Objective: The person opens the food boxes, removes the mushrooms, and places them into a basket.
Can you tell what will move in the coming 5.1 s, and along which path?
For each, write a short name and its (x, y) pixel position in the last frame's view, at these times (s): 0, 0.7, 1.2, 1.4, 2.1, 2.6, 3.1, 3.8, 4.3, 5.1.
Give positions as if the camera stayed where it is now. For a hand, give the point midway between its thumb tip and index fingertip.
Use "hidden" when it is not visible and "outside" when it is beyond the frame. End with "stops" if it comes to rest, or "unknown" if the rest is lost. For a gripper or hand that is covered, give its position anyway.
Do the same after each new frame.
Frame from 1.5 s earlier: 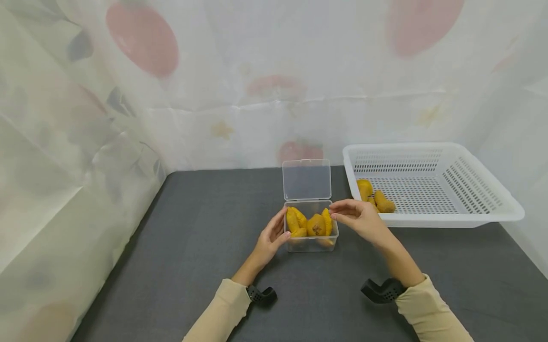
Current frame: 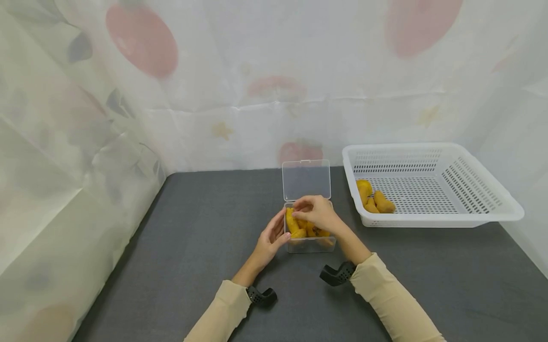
yellow mushroom with curved stem: (301, 222) (301, 224) (298, 220) (296, 217) (314, 201) (344, 192) (370, 188) (391, 194) (403, 211) (403, 211)
right hand: (287, 212) (286, 217) (287, 216) (290, 209) (315, 194) (348, 184) (377, 180) (397, 185) (395, 186) (355, 200)

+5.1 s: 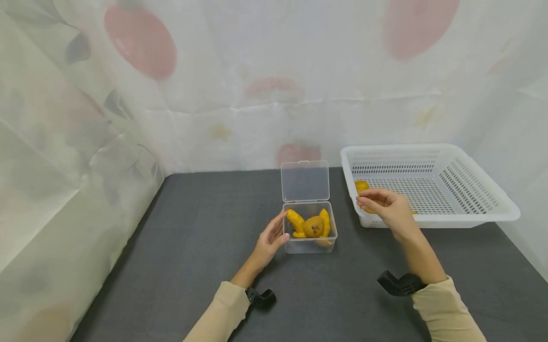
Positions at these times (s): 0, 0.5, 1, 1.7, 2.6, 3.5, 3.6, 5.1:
yellow mushroom with dark-spotted cap: (314, 226) (314, 226) (314, 226) (313, 227) (312, 225) (323, 210) (325, 208) (378, 185)
right hand: (353, 200) (331, 212) (311, 220) (306, 227) (306, 224) (321, 209) (324, 207) (377, 184)

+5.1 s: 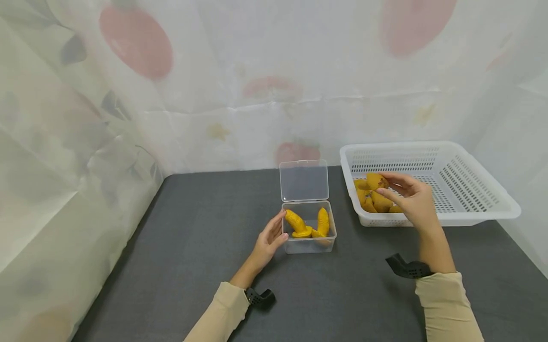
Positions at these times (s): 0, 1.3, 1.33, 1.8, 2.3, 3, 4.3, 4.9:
yellow mushroom with dark-spotted cap: (377, 184) (376, 201) stops
right hand: (376, 183) (366, 190) (365, 191) (348, 198) (328, 205) (306, 212) (288, 217) (289, 221)

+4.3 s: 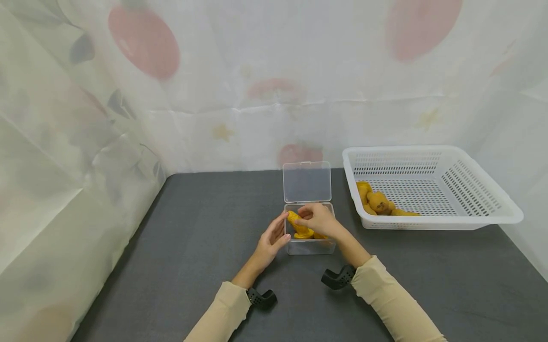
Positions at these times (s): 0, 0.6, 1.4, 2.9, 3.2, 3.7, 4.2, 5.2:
yellow mushroom with thick stem: (299, 225) (299, 226) (301, 223) (338, 201) (353, 196) (373, 190) (394, 186) (394, 180)
right hand: (290, 218) (291, 222) (295, 217) (337, 195) (355, 190) (374, 186) (395, 183) (399, 181)

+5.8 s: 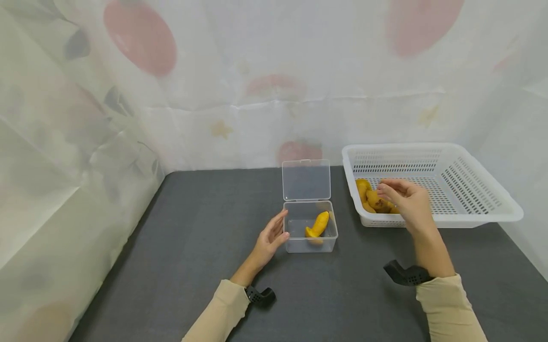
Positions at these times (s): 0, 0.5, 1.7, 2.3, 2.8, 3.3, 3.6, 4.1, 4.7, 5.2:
yellow mushroom with tapered stem: (319, 226) (319, 226) (317, 230) (306, 229) (301, 225) (303, 221) (303, 221) (301, 222) (300, 225) (299, 221)
right hand: (374, 185) (358, 191) (305, 211) (298, 209) (300, 208) (297, 214) (297, 213) (296, 221) stops

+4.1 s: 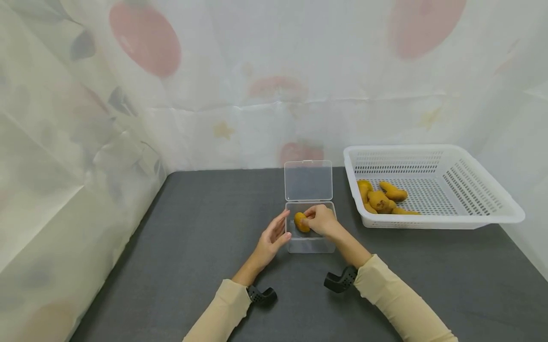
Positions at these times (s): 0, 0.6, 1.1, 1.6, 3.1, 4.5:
yellow mushroom with tapered stem: (302, 222) (301, 226) (300, 221) (300, 216) (344, 196) (391, 187)
right hand: (297, 221) (298, 225) (297, 221) (299, 217) (345, 198) (392, 187)

